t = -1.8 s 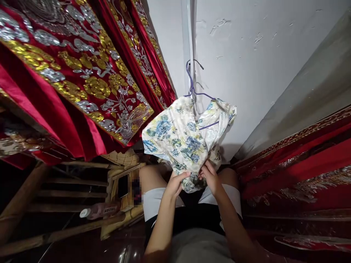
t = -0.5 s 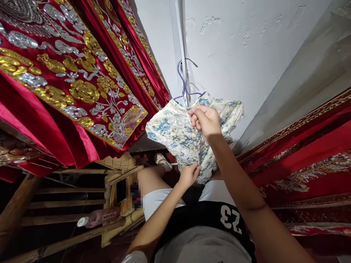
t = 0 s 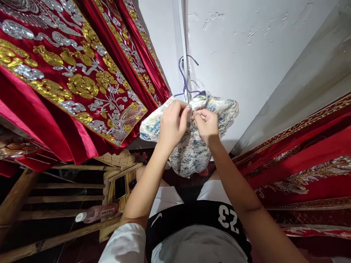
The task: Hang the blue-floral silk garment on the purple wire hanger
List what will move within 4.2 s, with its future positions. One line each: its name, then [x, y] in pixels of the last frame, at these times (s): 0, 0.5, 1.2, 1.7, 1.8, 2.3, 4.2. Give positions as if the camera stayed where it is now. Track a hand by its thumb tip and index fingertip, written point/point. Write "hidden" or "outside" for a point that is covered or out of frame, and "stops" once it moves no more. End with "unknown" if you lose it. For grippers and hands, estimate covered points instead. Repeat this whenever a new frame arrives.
blue-floral white silk garment: [191, 139] [191, 132] [195, 152] [188, 176] [190, 181] [186, 154] [187, 137]
left hand: [186, 106]/[188, 109] [147, 140]/[150, 140] [172, 149]/[174, 150] [181, 156]/[187, 147] [183, 161]/[191, 161] [162, 163]/[161, 163] [126, 116]/[149, 111]
right hand: [193, 114]/[193, 121] [194, 149]/[194, 155] [200, 159]/[203, 166] unknown

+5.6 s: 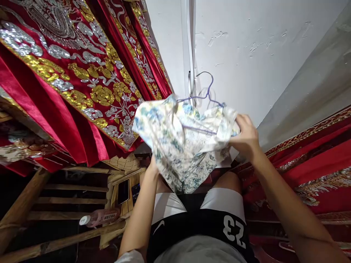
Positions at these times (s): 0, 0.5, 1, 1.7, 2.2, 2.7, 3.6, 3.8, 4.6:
blue-floral white silk garment: [185, 145] [191, 145] [187, 145] [192, 141] [198, 139] [194, 139] [192, 142] [195, 155] [198, 161]
purple wire hanger: [204, 107] [195, 107] stops
left hand: [158, 143]/[171, 141] [190, 170]/[185, 161] [195, 177]/[192, 168] [196, 176]/[194, 167] [201, 174]/[203, 176] [196, 156]/[197, 149] [152, 141]/[161, 141] unknown
right hand: [222, 131]/[227, 113] [209, 150]/[205, 140] [199, 166]/[203, 172] [196, 173]/[197, 180] [204, 153]/[204, 159] [202, 120]/[200, 127] [198, 164]/[198, 171] [197, 168]/[199, 176] [202, 139]/[201, 137]

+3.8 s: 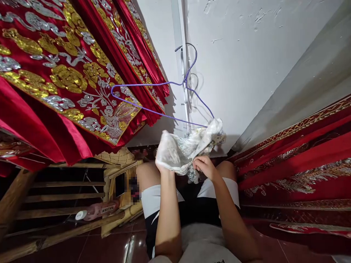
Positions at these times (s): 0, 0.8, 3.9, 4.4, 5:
blue-floral white silk garment: [191, 148] [193, 154] hidden [187, 139] [181, 139]
purple wire hanger: [174, 99] [174, 99] hidden hidden [184, 90]
right hand: [193, 161]/[195, 168] [198, 131]/[196, 129] [215, 161]/[219, 150] [203, 160]/[204, 159] [190, 167]/[192, 176]

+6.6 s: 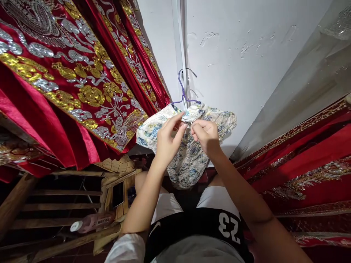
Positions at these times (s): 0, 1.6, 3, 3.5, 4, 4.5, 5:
blue-floral white silk garment: [188, 145] [192, 179] [184, 150] [185, 147] [185, 145] [186, 146] [141, 197]
purple wire hanger: [185, 102] [185, 102] [185, 102] [185, 103] [185, 103] [152, 126] [142, 161]
left hand: [185, 128]/[185, 122] [187, 169]/[187, 154] [155, 128]/[147, 131] unknown

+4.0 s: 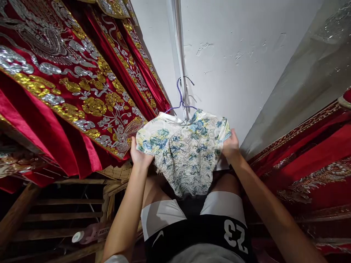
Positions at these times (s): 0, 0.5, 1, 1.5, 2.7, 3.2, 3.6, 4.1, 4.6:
blue-floral white silk garment: [185, 150] [186, 151] [143, 204] [182, 146] [182, 152] [184, 152] [190, 143] [188, 146] [190, 148]
purple wire hanger: [183, 110] [152, 133] [144, 167] [197, 113] [188, 113] stops
left hand: [133, 131]/[151, 128] [154, 143]/[154, 141] [167, 142]/[166, 151] [155, 152]/[167, 153] [192, 185]/[184, 174] [190, 187]/[184, 176] [194, 183]/[194, 182] [195, 181]/[194, 185] [187, 120]/[189, 123]
right hand: [227, 126]/[212, 127] [222, 138]/[198, 133] [184, 173]/[179, 144] [212, 137]/[222, 115] [202, 173]/[204, 183] [196, 179]/[202, 189] [190, 184]/[192, 194] [196, 112]/[196, 125] [189, 129]/[190, 138]

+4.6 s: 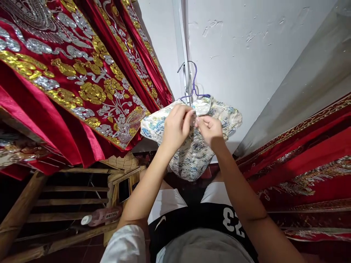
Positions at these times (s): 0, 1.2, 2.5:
blue-floral white silk garment: [193, 139] [205, 169] [187, 150]
left hand: [191, 110]/[193, 113] [203, 158]/[207, 158] [160, 122]/[167, 114]
right hand: [193, 119]/[194, 130] [204, 152]/[189, 158] [208, 134]/[213, 136]

